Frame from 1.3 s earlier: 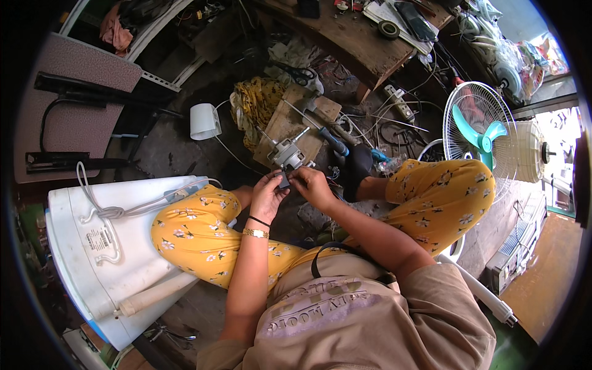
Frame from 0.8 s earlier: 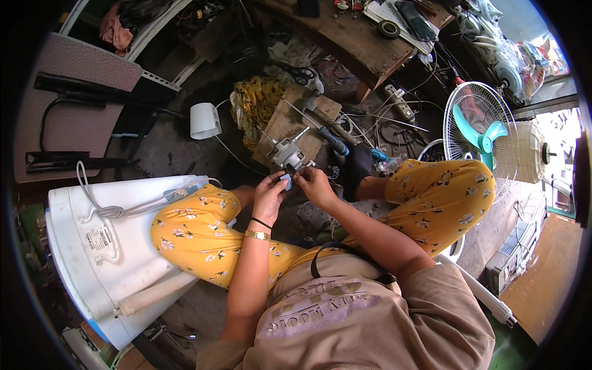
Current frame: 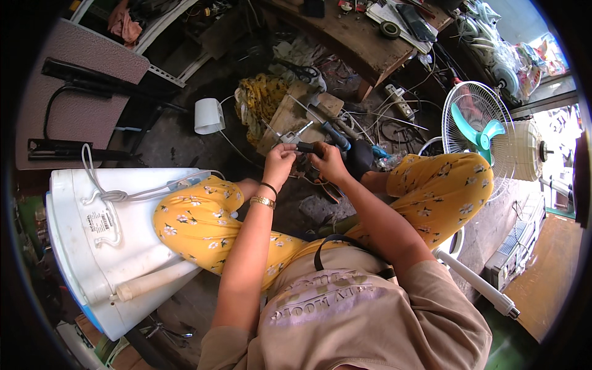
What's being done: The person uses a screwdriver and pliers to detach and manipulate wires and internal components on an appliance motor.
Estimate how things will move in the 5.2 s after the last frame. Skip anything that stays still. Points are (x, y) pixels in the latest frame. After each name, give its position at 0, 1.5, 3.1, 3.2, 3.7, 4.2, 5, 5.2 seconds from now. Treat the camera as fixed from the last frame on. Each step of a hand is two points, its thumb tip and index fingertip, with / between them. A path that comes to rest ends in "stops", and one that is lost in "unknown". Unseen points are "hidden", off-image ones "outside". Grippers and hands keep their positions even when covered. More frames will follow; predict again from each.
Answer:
small black capacitor: (304, 147) (313, 157) (305, 169) (304, 169) (301, 171) (301, 170) (293, 166) (292, 167)
long screwdriver with blue and black handle: (328, 129) (328, 129) (328, 129) (328, 129) (328, 129) (328, 129) (333, 114) (347, 100)
left hand: (297, 152)/(297, 148) (303, 158)/(305, 150) (297, 170)/(304, 162) (296, 170)/(303, 162) (295, 168)/(301, 164) (296, 165)/(302, 163) (279, 175)/(291, 172) (279, 175)/(289, 174)
right hand: (310, 157)/(313, 150) (312, 162)/(311, 161) (304, 180)/(305, 168) (304, 180)/(305, 168) (307, 182)/(303, 169) (318, 167)/(312, 161) (333, 128)/(343, 119) (353, 118)/(354, 104)

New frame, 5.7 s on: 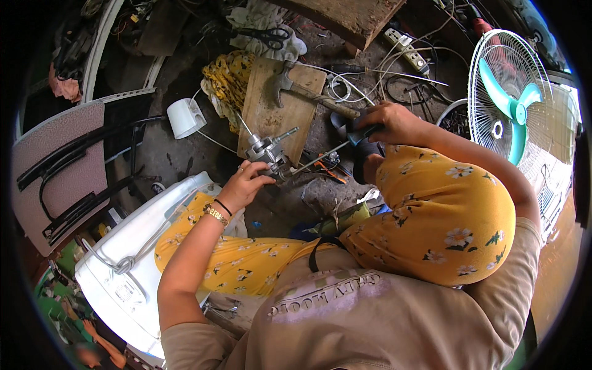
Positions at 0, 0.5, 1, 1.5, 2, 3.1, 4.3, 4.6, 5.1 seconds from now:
small black capacitor: (273, 175) (273, 172) (272, 172) (272, 173) (296, 174) (296, 174) hidden hidden hidden
long screwdriver with blue and black handle: (350, 141) (336, 149) (337, 150) (346, 144) (514, 61) (496, 53) (354, 251) (354, 246) (357, 167)
left hand: (260, 185)/(272, 181) (259, 186)/(272, 182) (259, 186)/(272, 181) (261, 186)/(273, 180) (301, 186)/(301, 186) (317, 161)/(309, 163) (256, 204)/(261, 192) (257, 204)/(261, 192) (254, 156)/(233, 143)
right hand: (375, 140)/(358, 127) (358, 150)/(342, 138) (358, 152)/(343, 141) (368, 146)/(352, 134) (522, 89)/(511, 55) (518, 106)/(510, 66) (388, 238)/(388, 219) (386, 237)/(388, 215) (383, 166)/(384, 143)

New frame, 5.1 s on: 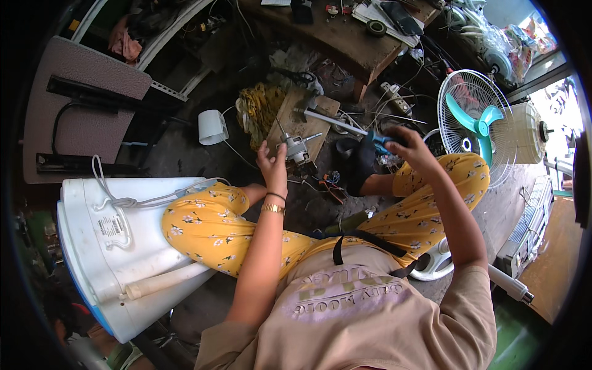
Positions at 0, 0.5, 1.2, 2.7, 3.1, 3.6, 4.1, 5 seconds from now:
silver fan motor: (295, 149) (288, 141) stops
small black capacitor: hidden (301, 161) (300, 156) (278, 164) (284, 163) (296, 158) (305, 159) (303, 157)
long screwdriver with blue and black handle: (370, 135) (380, 124) (376, 125) (352, 143) (353, 142) (348, 136) (346, 134) hidden
left hand: (285, 146)/(266, 139) (299, 139)/(276, 128) (306, 163)/(295, 145) (287, 169)/(276, 156) (294, 170)/(283, 154) (305, 165)/(294, 150) (309, 166)/(300, 153) (308, 165)/(301, 149)
right hand: (385, 147)/(384, 136) (393, 130)/(391, 121) (392, 134)/(389, 125) (368, 147)/(364, 136) (367, 145)/(363, 134) (367, 136)/(361, 124) (363, 131)/(355, 123) unknown

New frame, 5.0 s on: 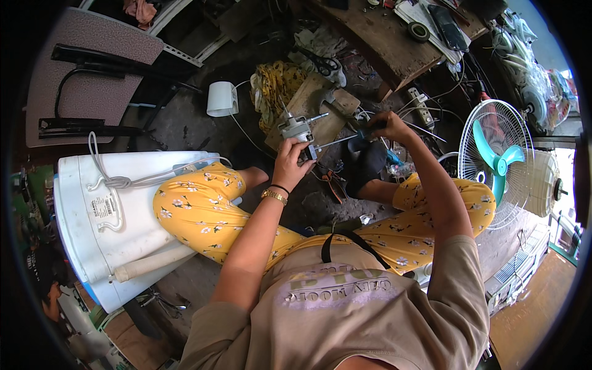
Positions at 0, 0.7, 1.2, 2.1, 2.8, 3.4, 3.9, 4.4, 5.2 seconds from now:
silver fan motor: (296, 130) (294, 132) (292, 131) (291, 132) (291, 131) (289, 134) (288, 135) (284, 137) (284, 140)
small black capacitor: (308, 153) (302, 155) (299, 153) (297, 154) (297, 152) (291, 155) (284, 156) (276, 161) (273, 165)
long screwdriver with blue and black handle: hidden (354, 136) (355, 136) (351, 134) (352, 139) (341, 136) (356, 141) (343, 158) (353, 157)
left hand: (312, 161)/(308, 144) (308, 164)/(302, 146) (305, 162)/(297, 145) (302, 162)/(295, 146) (303, 161)/(295, 144) (298, 162)/(289, 147) (286, 160)/(283, 151) (272, 161)/(272, 152) (269, 163)/(269, 157)

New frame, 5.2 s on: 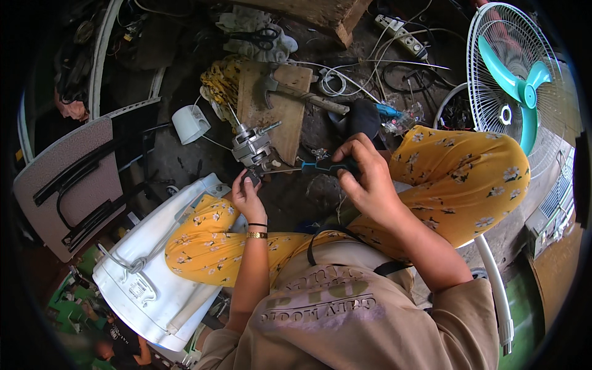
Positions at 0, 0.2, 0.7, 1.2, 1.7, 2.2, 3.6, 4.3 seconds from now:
small black capacitor: (253, 177) (252, 177) (253, 177) (254, 177) (259, 173) (268, 164) (262, 165) (262, 164)
long screwdriver with blue and black handle: (305, 168) (304, 166) (302, 167) (310, 165) (320, 152) (344, 123) (324, 123) (329, 124)
left hand: (247, 178)/(245, 171) (246, 179)/(244, 171) (248, 178)/(246, 171) (247, 177)/(247, 170) (259, 173)/(254, 167) (278, 158)/(265, 158) (269, 160)/(263, 159) (269, 159)/(261, 157)
right hand: (344, 173)/(342, 158) (343, 171)/(341, 157) (341, 170)/(339, 157) (346, 160)/(345, 151) (352, 137)/(352, 123) (372, 111)/(369, 100) (352, 101)/(348, 89) (348, 105)/(351, 90)

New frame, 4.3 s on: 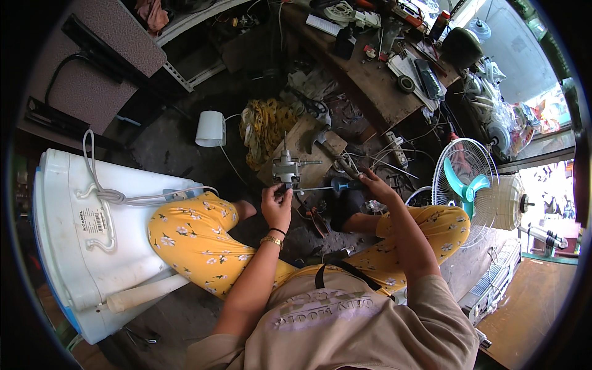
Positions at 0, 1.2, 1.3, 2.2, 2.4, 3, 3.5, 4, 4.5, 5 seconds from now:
silver fan motor: (286, 170) (294, 168) (287, 170) (290, 171) (290, 171) (290, 171) (290, 171) (285, 169) (273, 180) (276, 182)
small black capacitor: (280, 191) (310, 181) (304, 179) (309, 176) (309, 176) (309, 176) (302, 177) (297, 177) (280, 191) (282, 192)
long screwdriver with blue and black handle: (335, 187) (412, 60) (388, 52) (362, 160) (362, 174) (346, 218) (347, 208) (357, 207) (346, 217) (339, 216)
left hand: (289, 189)/(282, 186) (298, 173)/(292, 161) (291, 173)/(284, 162) (326, 179)/(338, 184) (329, 187)/(336, 189) (284, 165)/(292, 167) (297, 163)/(302, 161) (297, 167)/(283, 155) (271, 176)/(263, 165) (275, 178)/(266, 166)
right hand: (358, 176)/(358, 170) (390, 73)/(398, 73) (379, 68)/(390, 66) (337, 180)/(346, 172) (340, 194)/(350, 184) (354, 237)/(357, 217) (356, 226)/(357, 215) (365, 223)/(369, 211) (356, 231)/(359, 219) (348, 230)/(351, 218)

